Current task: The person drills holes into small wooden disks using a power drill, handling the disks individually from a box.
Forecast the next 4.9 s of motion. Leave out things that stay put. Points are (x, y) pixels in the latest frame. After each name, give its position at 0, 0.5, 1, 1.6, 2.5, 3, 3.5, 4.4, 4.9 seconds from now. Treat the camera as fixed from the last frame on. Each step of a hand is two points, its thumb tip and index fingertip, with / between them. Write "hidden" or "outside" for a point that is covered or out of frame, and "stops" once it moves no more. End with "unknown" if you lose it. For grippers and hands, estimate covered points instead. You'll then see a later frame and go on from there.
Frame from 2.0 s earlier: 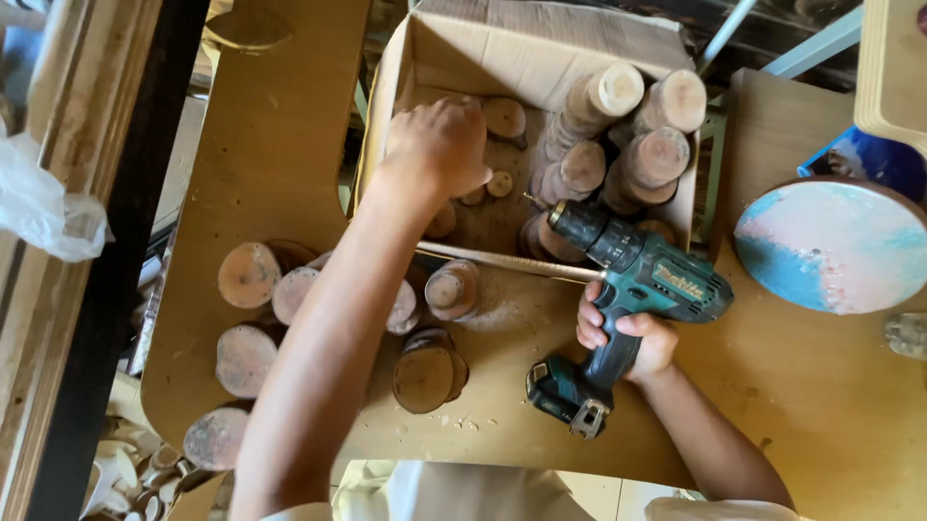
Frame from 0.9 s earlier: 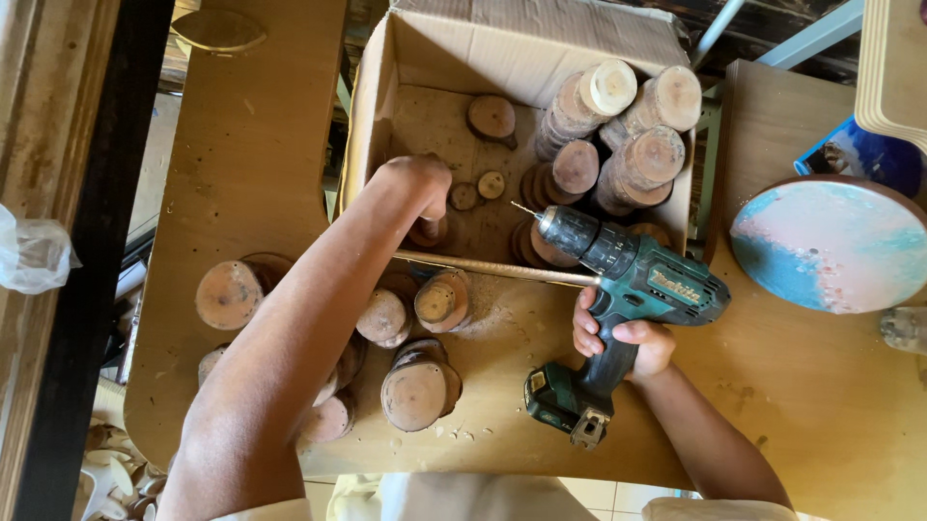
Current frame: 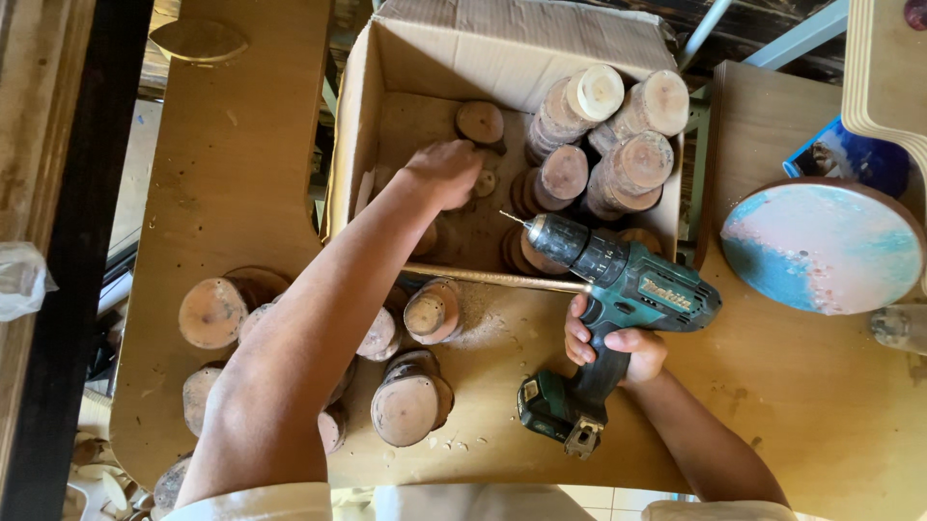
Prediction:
teal and black cordless drill: (623, 292) (623, 295) (622, 296) (627, 305) (629, 301) (632, 319) (646, 360) (643, 353) (650, 375)
small wooden disk: (482, 182) (483, 177) (492, 94) (463, 269) (461, 258) (456, 237) (469, 250) (464, 255) (473, 277)
left hand: (464, 193)/(471, 170) (465, 194)/(473, 178) (487, 102)/(477, 127) (424, 313)/(508, 259) (471, 290)/(484, 253) (469, 259)/(470, 231) (483, 270)/(466, 252) (480, 278)/(471, 262) (469, 307)/(472, 274)
right hand: (613, 350)/(576, 310) (611, 351)/(575, 312) (613, 343)/(576, 314) (617, 351)/(580, 322) (613, 347)/(572, 309) (606, 372)/(577, 330) (600, 407)/(577, 357) (605, 404)/(579, 359) (608, 428)/(580, 379)

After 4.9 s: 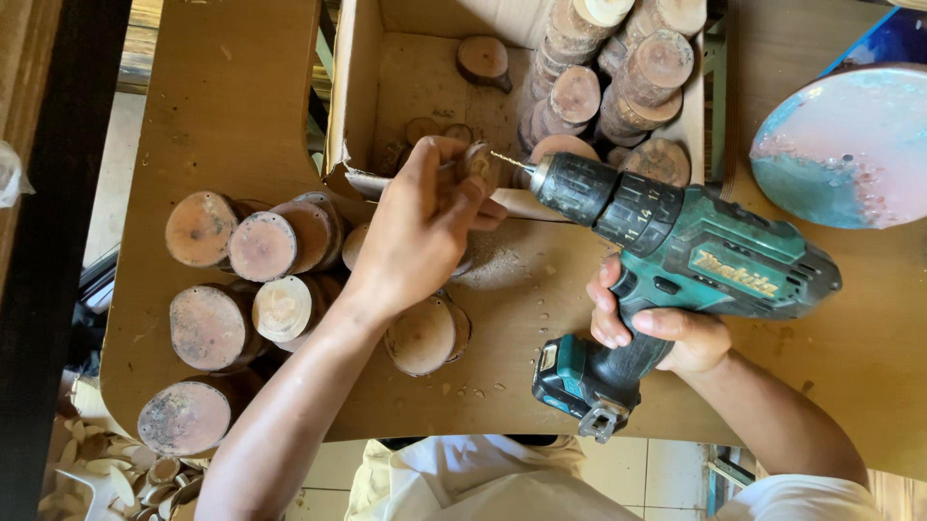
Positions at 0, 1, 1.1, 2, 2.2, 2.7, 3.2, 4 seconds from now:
left hand: (476, 181)/(478, 154) (474, 169)/(506, 132) (477, 172)/(503, 131) (471, 178)/(494, 140) (473, 175)/(498, 145) (474, 175)/(502, 148) (473, 174)/(500, 146) (472, 182)/(490, 147)

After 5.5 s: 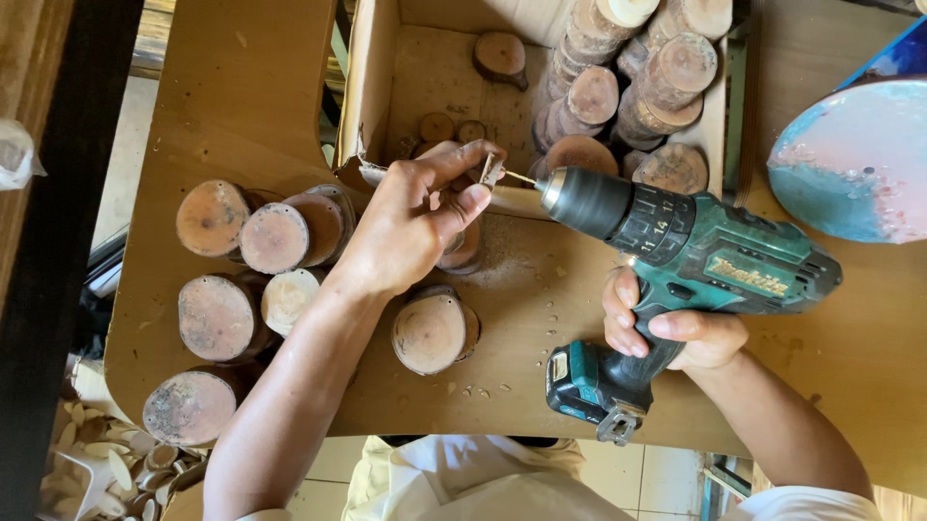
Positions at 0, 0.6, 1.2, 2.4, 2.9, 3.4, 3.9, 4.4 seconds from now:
small wooden disk: (491, 174) (492, 173) (495, 176) (497, 180) (499, 180) (525, 188) (520, 183) (512, 179)
left hand: (488, 191)/(504, 153) (489, 192)/(503, 155) (493, 195)/(507, 159) (495, 199)/(511, 163) (495, 202)/(514, 169) (528, 211)/(538, 174) (512, 200)/(520, 165) (516, 201)/(523, 167)
right hand: (661, 327)/(633, 304) (661, 325)/(630, 303) (662, 325)/(634, 305) (661, 326)/(632, 306) (658, 326)/(631, 306) (659, 346)/(629, 312) stops

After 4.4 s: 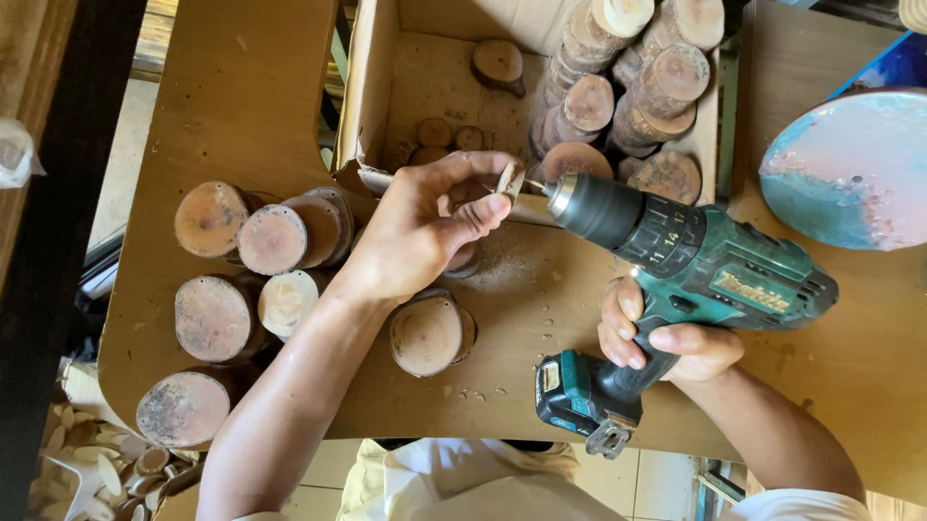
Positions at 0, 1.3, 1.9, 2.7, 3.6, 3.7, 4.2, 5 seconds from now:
teal and black cordless drill: (692, 271) (687, 245) (651, 226) (656, 227) (664, 219) stops
small wooden disk: (510, 184) (475, 157) (397, 231) (388, 247) (380, 253) stops
left hand: (514, 205)/(521, 172) (461, 155)/(493, 133) (413, 254)/(396, 199) (412, 279)/(364, 224) (447, 174)/(440, 140) (434, 170)/(436, 141) (445, 157)/(463, 107) (467, 125)/(465, 98)
right hand: (659, 348)/(633, 319) (657, 301)/(626, 269) (646, 273)/(611, 247) (648, 284)/(608, 247) stops

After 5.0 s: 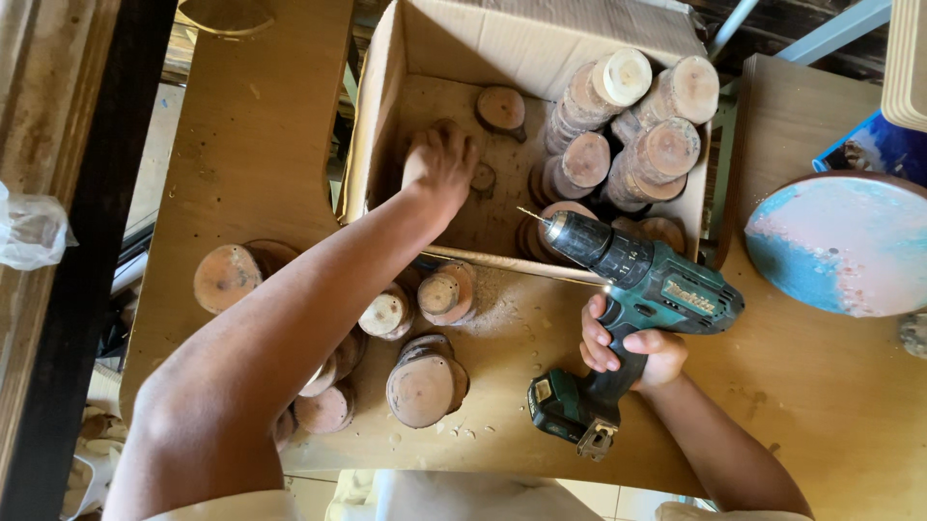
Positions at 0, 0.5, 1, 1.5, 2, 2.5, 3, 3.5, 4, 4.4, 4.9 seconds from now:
small wooden disk: (482, 177) (482, 177) (482, 177) (482, 177) (482, 178) (501, 88) (464, 87) (530, 206) (526, 235) (477, 232) (472, 222)
left hand: (467, 174)/(467, 145) (453, 187)/(458, 149) (467, 125)/(460, 121) (441, 172)/(449, 157) (468, 170)/(480, 154) (515, 93)/(515, 93) (469, 97)/(492, 109) (507, 213)/(577, 219) (500, 246)/(587, 241) (497, 274)/(502, 237) (476, 247)/(468, 217)

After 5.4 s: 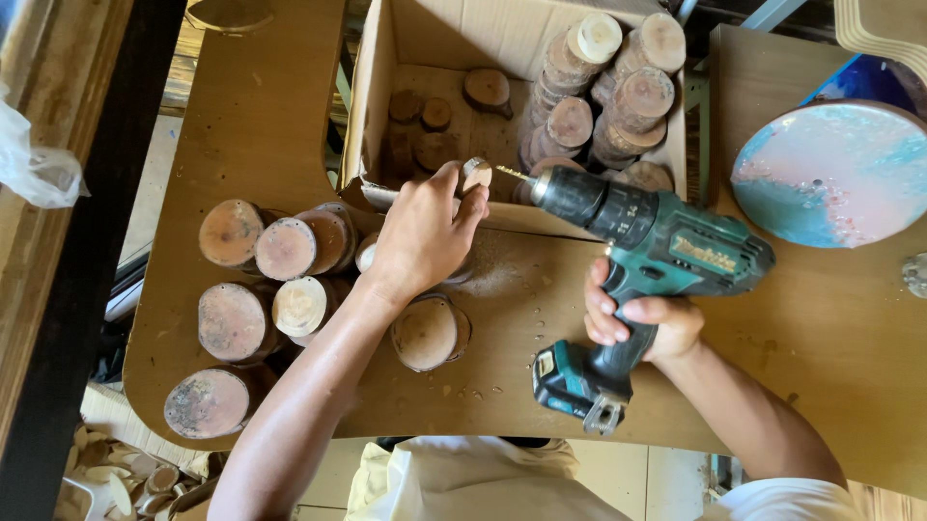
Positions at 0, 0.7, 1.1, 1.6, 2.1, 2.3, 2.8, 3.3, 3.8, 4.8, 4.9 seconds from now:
teal and black cordless drill: (649, 249) (636, 255) (633, 260) stops
left hand: (480, 192)/(468, 178) (483, 201)/(471, 186) (480, 204)/(470, 206) (482, 203)/(470, 209) (484, 201)/(471, 212) (481, 201)/(470, 213) (486, 207)/(464, 199) (484, 212)/(460, 197) stops
right hand: (630, 318)/(594, 276) (617, 321)/(584, 281) (611, 325)/(577, 286) (611, 328)/(578, 286) (613, 329)/(579, 288) (611, 329)/(579, 288) (620, 326)/(588, 292) stops

